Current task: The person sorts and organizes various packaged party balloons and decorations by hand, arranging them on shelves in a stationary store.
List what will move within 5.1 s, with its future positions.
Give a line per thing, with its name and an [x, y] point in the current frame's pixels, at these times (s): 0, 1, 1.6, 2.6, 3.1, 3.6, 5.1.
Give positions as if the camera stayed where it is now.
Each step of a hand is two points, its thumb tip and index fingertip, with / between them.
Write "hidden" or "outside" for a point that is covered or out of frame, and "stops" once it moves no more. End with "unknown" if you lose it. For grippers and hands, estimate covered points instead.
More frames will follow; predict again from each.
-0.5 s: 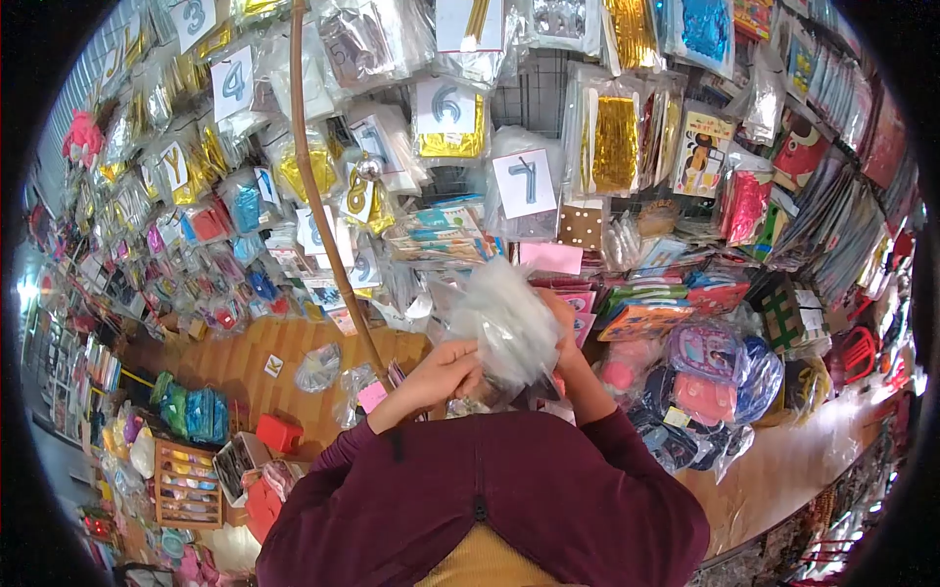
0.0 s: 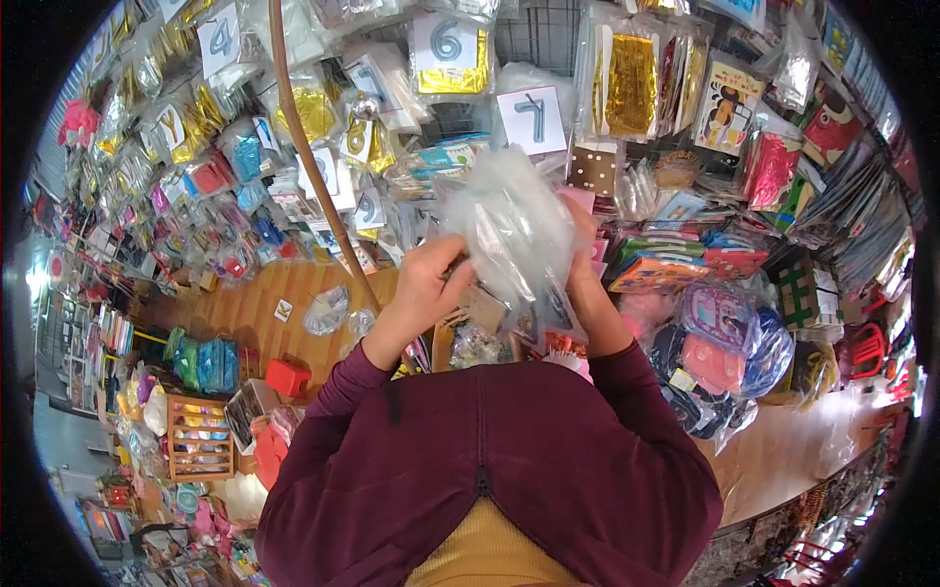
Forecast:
bundle of silver balloons in clear plastic: [511, 242] [537, 169] [586, 73] [569, 41] [574, 37] [578, 39] [568, 54]
single silver balloon packet: hidden hidden hidden hidden hidden [641, 227] [626, 326]
dark grey cloth: hidden [599, 177] [645, 347] [662, 348] [652, 343] [644, 154] [644, 371]
left hand: [474, 264]/[472, 250] [499, 136]/[494, 161] [574, 25]/[559, 36] outside outside outside/[544, 5] [542, 33]/[531, 28]
right hand: [534, 219]/[545, 221] [609, 170]/[605, 163] [670, 316]/[661, 322] [683, 323]/[674, 329] [670, 314]/[665, 327] [673, 135]/[665, 132] [662, 350]/[659, 362]

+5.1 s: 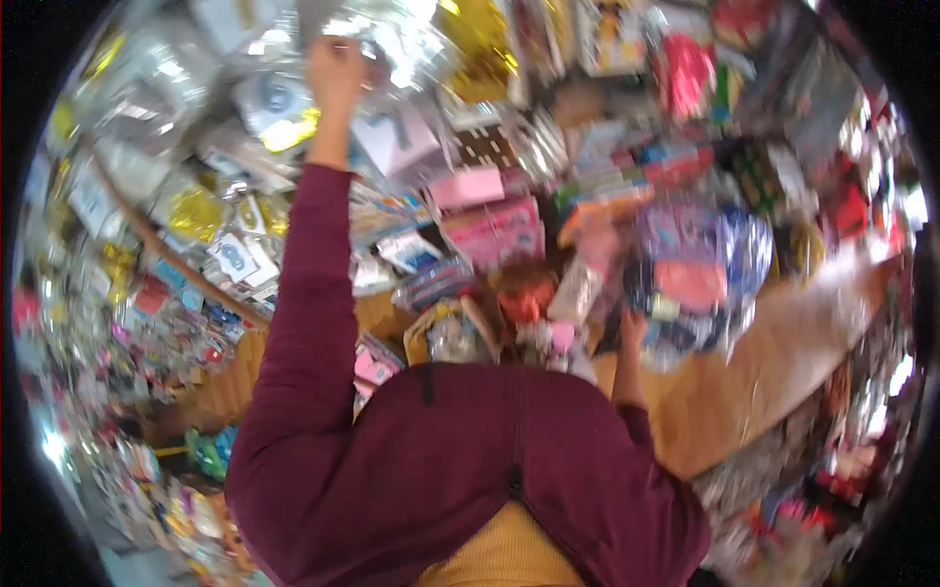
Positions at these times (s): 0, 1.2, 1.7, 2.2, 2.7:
single silver balloon packet: [577, 289] [577, 277] [575, 283] [575, 274] [539, 268]
dark grey cloth: [611, 329] hidden hidden hidden [555, 289]
left hand: [352, 40]/[341, 40] [402, 416]/[401, 422] [404, 437]/[404, 443] [401, 455]/[404, 459] [426, 400]/[420, 386]
right hand: [623, 303]/[624, 314] [564, 310]/[568, 313] [554, 318]/[554, 318] [554, 302]/[555, 302] [564, 254]/[555, 253]

